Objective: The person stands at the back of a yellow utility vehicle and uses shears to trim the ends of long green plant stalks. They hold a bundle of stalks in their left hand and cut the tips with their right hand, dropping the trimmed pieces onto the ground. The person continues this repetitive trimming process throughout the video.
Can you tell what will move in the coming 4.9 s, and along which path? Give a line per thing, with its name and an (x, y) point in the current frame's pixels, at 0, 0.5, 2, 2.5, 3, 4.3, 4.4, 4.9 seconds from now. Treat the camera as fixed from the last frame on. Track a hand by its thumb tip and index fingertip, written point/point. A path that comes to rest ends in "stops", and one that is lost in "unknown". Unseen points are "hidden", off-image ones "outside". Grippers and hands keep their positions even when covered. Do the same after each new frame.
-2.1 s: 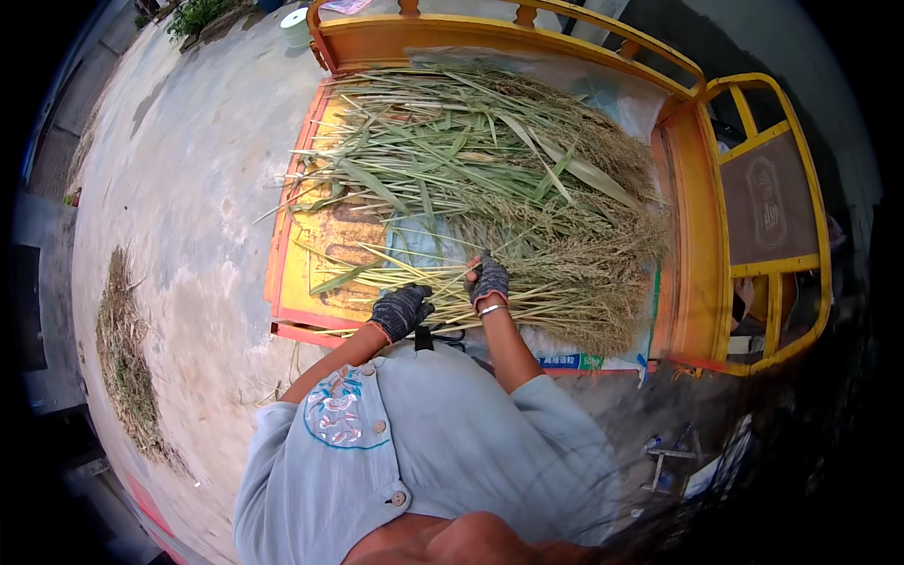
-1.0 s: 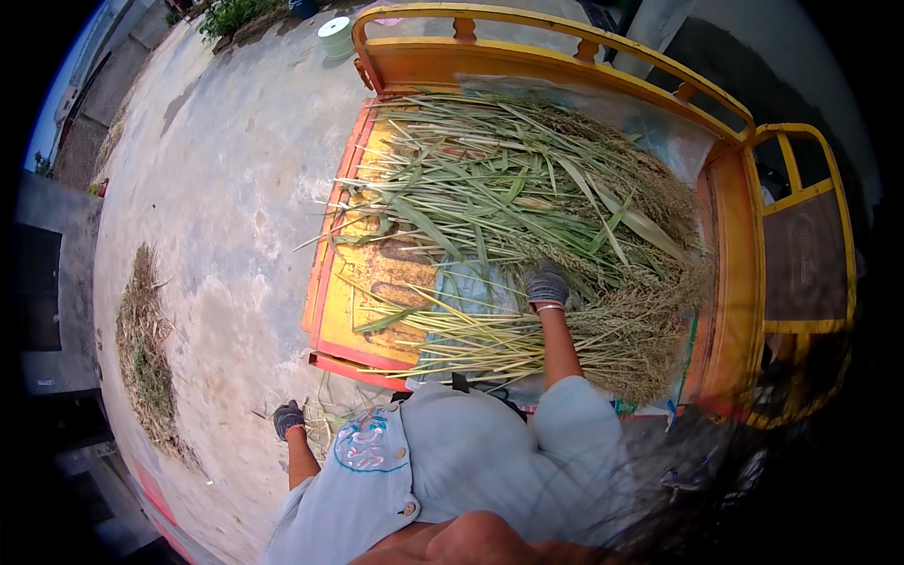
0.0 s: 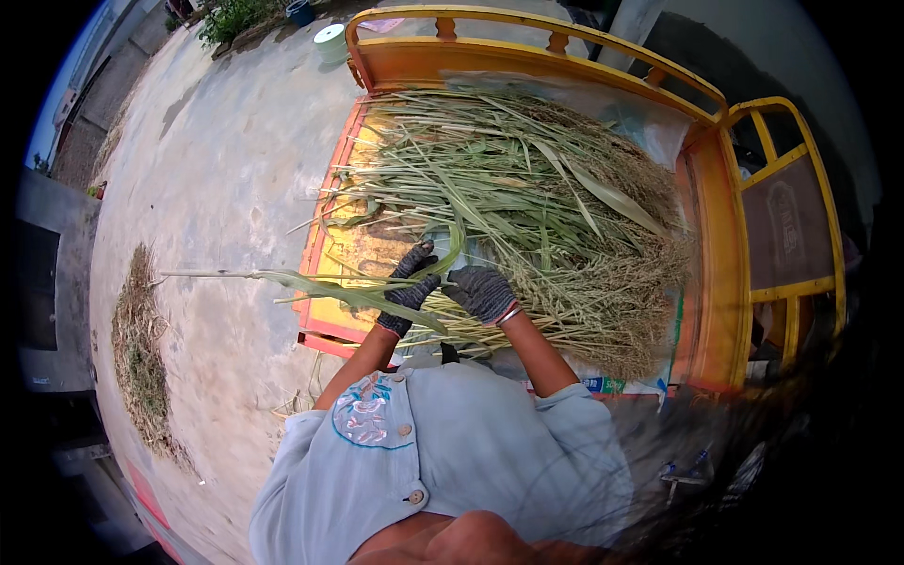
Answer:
black-handled shears: (468, 358) (468, 358) (468, 358) (468, 358) (468, 358) (419, 358) (419, 358) (463, 384)
long sorghum stalk with pale seed head: (459, 285) (448, 282) (491, 299) (508, 311) (493, 333) (513, 325) stops
left hand: (437, 279)/(429, 251) (354, 273)/(361, 284) (233, 351)/(217, 338) (368, 332)/(360, 329) (355, 346)/(355, 342) (408, 338)/(408, 338) (408, 339)/(408, 338) (318, 340)/(301, 321)
right hand: (450, 293)/(454, 279) (463, 290)/(463, 286) (509, 294)/(524, 288) (528, 283)/(539, 272) (497, 359)/(502, 357) (406, 369)/(423, 360) (406, 367)/(423, 360) (466, 384)/(472, 379)

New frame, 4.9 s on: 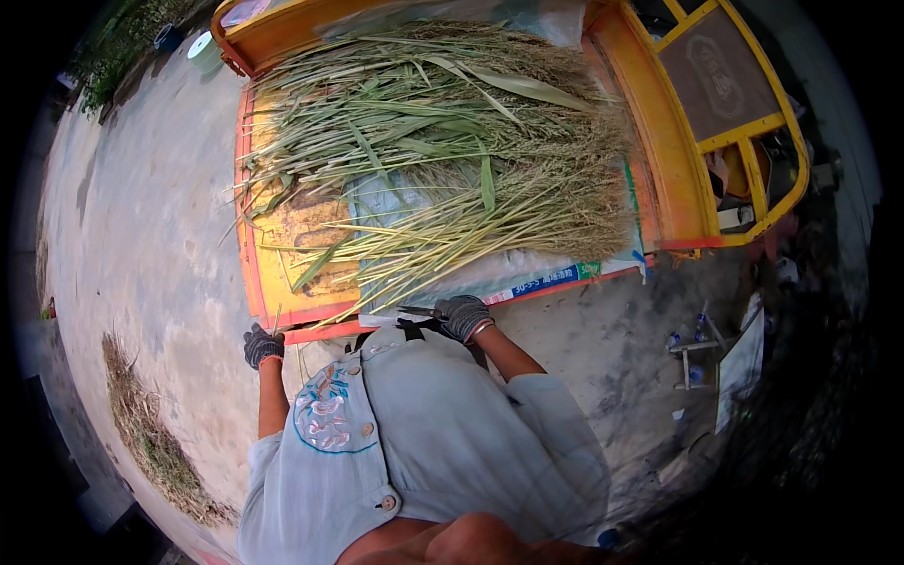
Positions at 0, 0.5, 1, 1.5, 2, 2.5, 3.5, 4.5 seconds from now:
black-handled shears: (431, 314) (465, 276) stops
long sorghum stalk with pale seed head: (469, 251) (469, 251) (467, 232) (474, 228) (472, 228) (453, 208) (518, 196) (479, 184)
left hand: (281, 334)/(259, 324) (361, 298)/(351, 293) (383, 280)/(373, 270) (403, 268)/(396, 258) (446, 251)/(437, 254) (418, 257)/(415, 261) (319, 323)/(325, 335) (393, 280)/(387, 281)
right hand: (439, 317)/(443, 310) (467, 260)/(470, 255) (486, 208)/(488, 217) (499, 195)/(495, 204) (476, 211)/(472, 226) (458, 196)/(455, 214) (547, 169)/(544, 173) (494, 158)/(485, 168)

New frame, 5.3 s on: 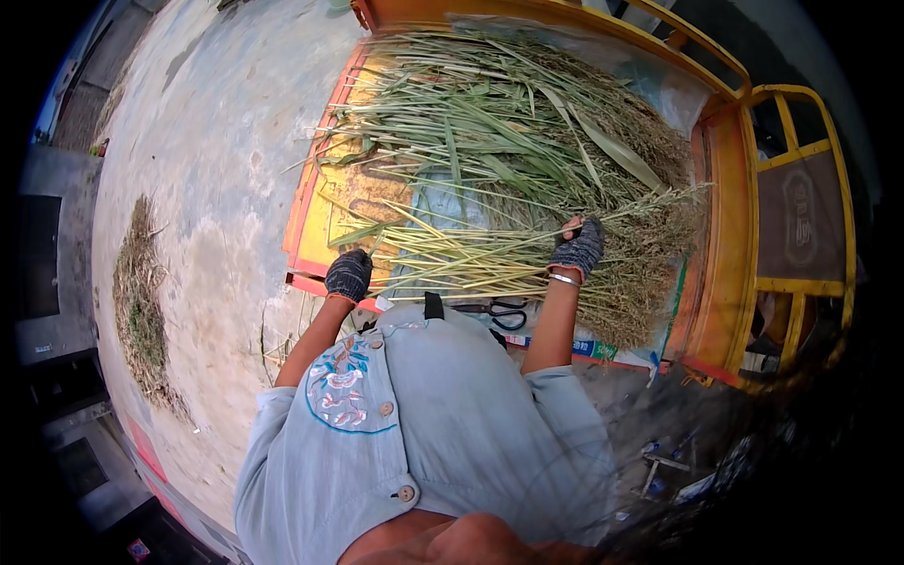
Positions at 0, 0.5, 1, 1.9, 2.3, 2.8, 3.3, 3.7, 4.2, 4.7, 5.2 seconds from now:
long sorghum stalk with pale seed head: (551, 236) (555, 236) (567, 227) (573, 228) (550, 218) (575, 221) (540, 204) (536, 203) (548, 202) (605, 233) (558, 202)
left hand: (365, 260)/(359, 263) (357, 269)/(355, 258) (407, 294)/(402, 292) (422, 298)/(420, 291) (430, 298)/(430, 292) (337, 271)/(326, 259) (419, 300)/(424, 298) (421, 308)/(427, 309) (417, 288)/(409, 284) (373, 293)/(376, 282) (441, 297)/(438, 293)
right hand: (588, 217)/(585, 222) (601, 218)/(598, 223) (607, 209)/(603, 214) (618, 205)/(613, 207) (547, 212)/(540, 211) (588, 212)/(582, 210) (546, 198)/(541, 196) (542, 195)/(537, 194) (544, 194)/(537, 199) (631, 216)/(624, 220) (560, 190)/(555, 197)

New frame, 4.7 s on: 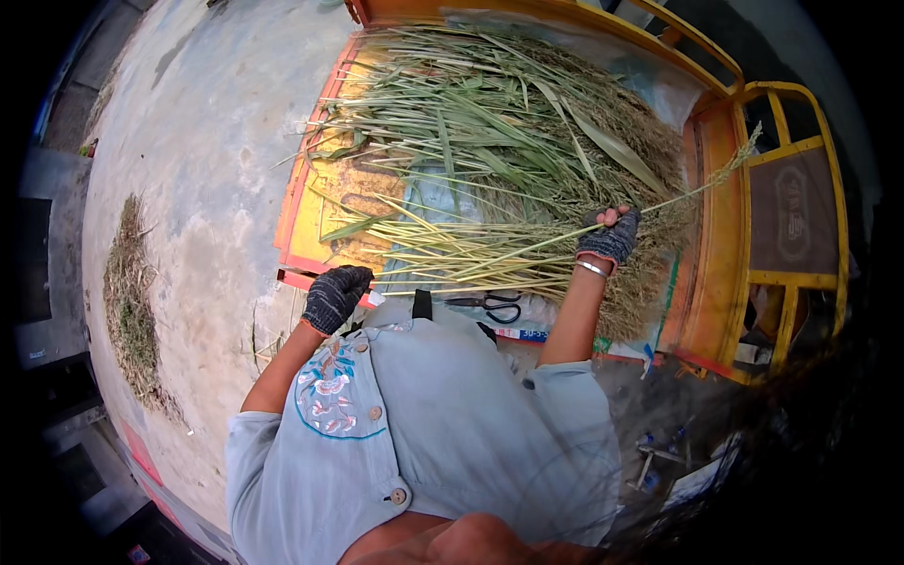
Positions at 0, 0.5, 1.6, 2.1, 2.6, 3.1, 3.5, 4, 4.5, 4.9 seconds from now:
long sorghum stalk with pale seed head: (600, 225) (555, 193) (551, 186) (554, 183) (566, 182) (597, 202) (589, 212) (502, 267) hidden hidden
left hand: (368, 287)/(371, 276) (438, 290)/(434, 286) (443, 303)/(445, 309) (445, 300)/(444, 310) (448, 297)/(446, 305) (413, 266)/(411, 276) (274, 330)/(270, 332) (311, 335)/(303, 344) (319, 305)/(318, 310) (341, 296)/(341, 301)
right hand: (626, 208)/(619, 212) (557, 181)/(551, 188) (563, 176)/(550, 181) (564, 172)/(554, 183) (582, 179)/(565, 200) (612, 197)/(596, 207) (617, 206)/(611, 207) (473, 265)/(478, 261) (503, 208)/(506, 208) (505, 225)/(517, 221)

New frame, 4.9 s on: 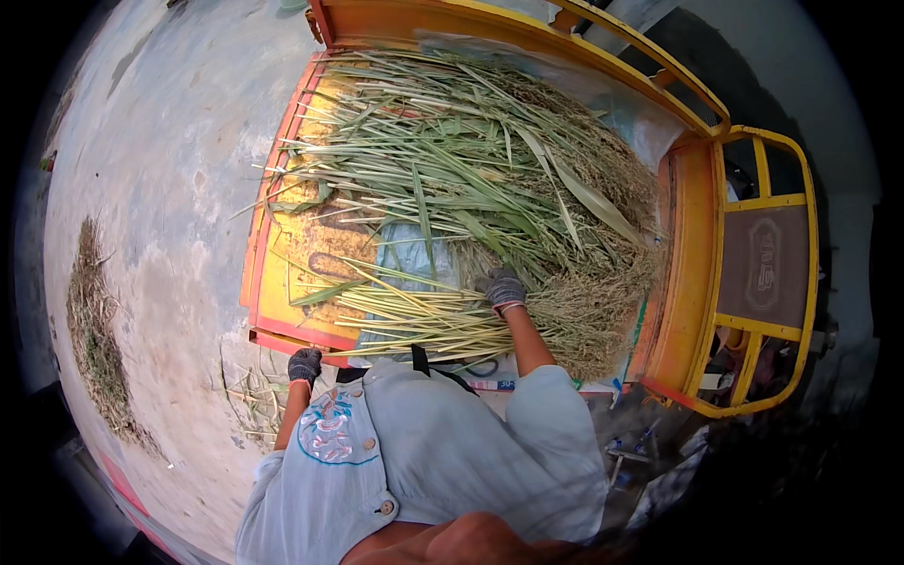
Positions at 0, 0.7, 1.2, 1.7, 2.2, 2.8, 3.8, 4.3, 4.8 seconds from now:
black-handled shears: (473, 367) (473, 367) (473, 367) (473, 367) (453, 362) (460, 364) (406, 341) (396, 346) (385, 335)
thin green sorghum stalk: hidden hidden hidden (488, 292) (466, 279) (494, 280) (469, 269) (464, 274) (461, 282)
bunch of leafy green stalks: (487, 219) (508, 185) (484, 184) (475, 199) stops
left hand: (318, 353)/(317, 357) (339, 324)/(335, 323) (348, 326)/(343, 326) (354, 308)/(350, 308) (360, 273)/(357, 273) (412, 251)/(408, 242) (372, 297)/(372, 292) (371, 303)/(372, 299) (368, 309)/(365, 304)
right hand: (481, 282)/(493, 274) (533, 193)/(532, 190) (497, 215)/(495, 208) (512, 294)/(523, 293) (469, 357)/(478, 349) (470, 362)/(475, 358) (395, 341)/(400, 342) (388, 348)/(395, 354) (371, 339)/(384, 334)

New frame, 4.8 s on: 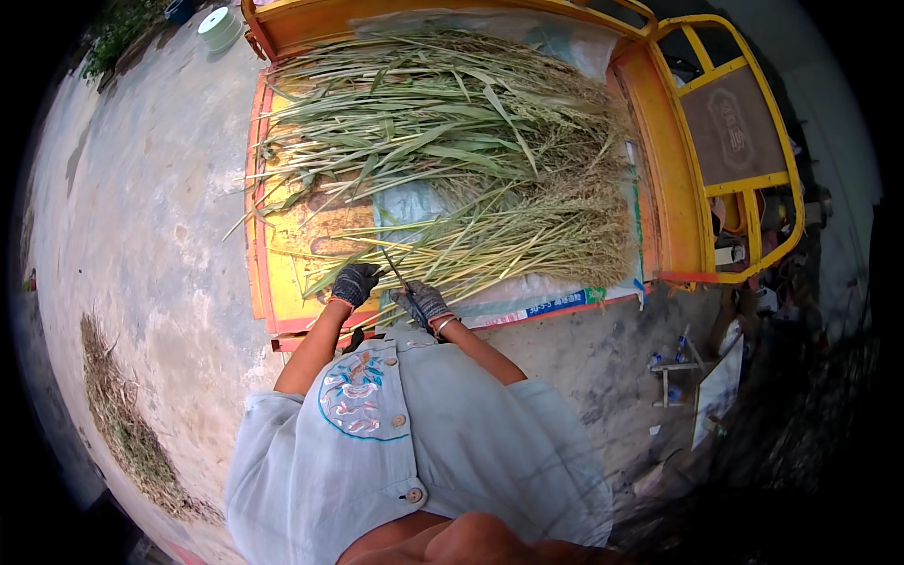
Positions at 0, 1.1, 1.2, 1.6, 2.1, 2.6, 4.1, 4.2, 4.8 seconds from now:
black-handled shears: (404, 284) (467, 316) (467, 316) (469, 307) (478, 309) stops
thin green sorghum stalk: (459, 223) (476, 204) (480, 206) (494, 215) (499, 237) (492, 235) (507, 228) (509, 230) (519, 231)
left hand: (381, 273)/(375, 271) (432, 230)/(423, 220) (441, 230)/(432, 218) (455, 230)/(450, 228) (430, 273)/(429, 260) (458, 254)/(448, 260) (442, 269)/(432, 270) (445, 274)/(435, 276) (436, 294)/(428, 294)
right hand: (392, 297)/(403, 293) (468, 321)/(471, 317) (471, 318)/(471, 313) (475, 306)/(474, 302) (509, 219)/(504, 225) (493, 223)/(494, 228) (525, 212)/(520, 215) (526, 213)/(519, 215) (534, 213)/(528, 215)

